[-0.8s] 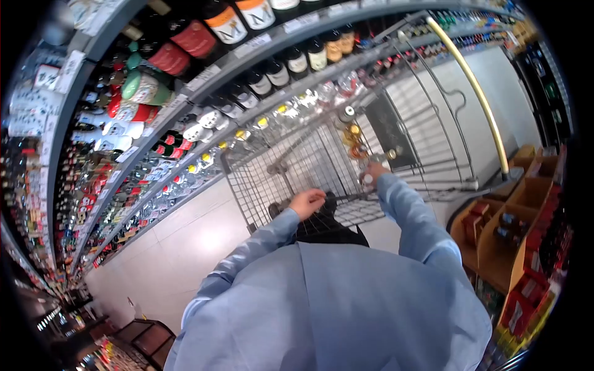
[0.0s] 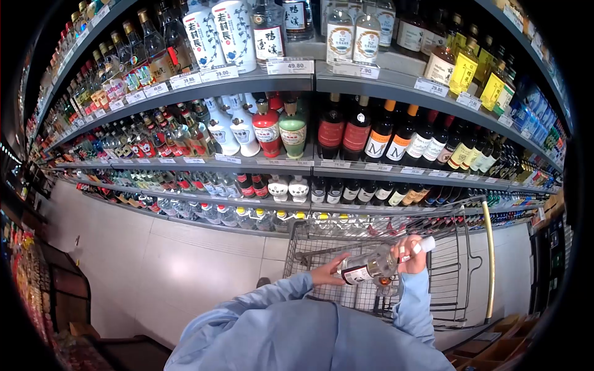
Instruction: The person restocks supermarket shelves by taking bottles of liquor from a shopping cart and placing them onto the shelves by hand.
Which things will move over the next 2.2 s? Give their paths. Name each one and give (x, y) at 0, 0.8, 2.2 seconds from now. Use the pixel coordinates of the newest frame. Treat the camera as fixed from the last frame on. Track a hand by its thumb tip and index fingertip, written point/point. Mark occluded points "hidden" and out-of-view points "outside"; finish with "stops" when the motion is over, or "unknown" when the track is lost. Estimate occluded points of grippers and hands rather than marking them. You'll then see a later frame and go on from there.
clear glass liquor bottle with white label: (374, 264) (203, 172) (288, 13)
left hand: (346, 284)/(350, 254) (201, 207)/(212, 182) (289, 69)/(302, 59)
right hand: (413, 241)/(409, 254) (217, 111)/(226, 113) outside

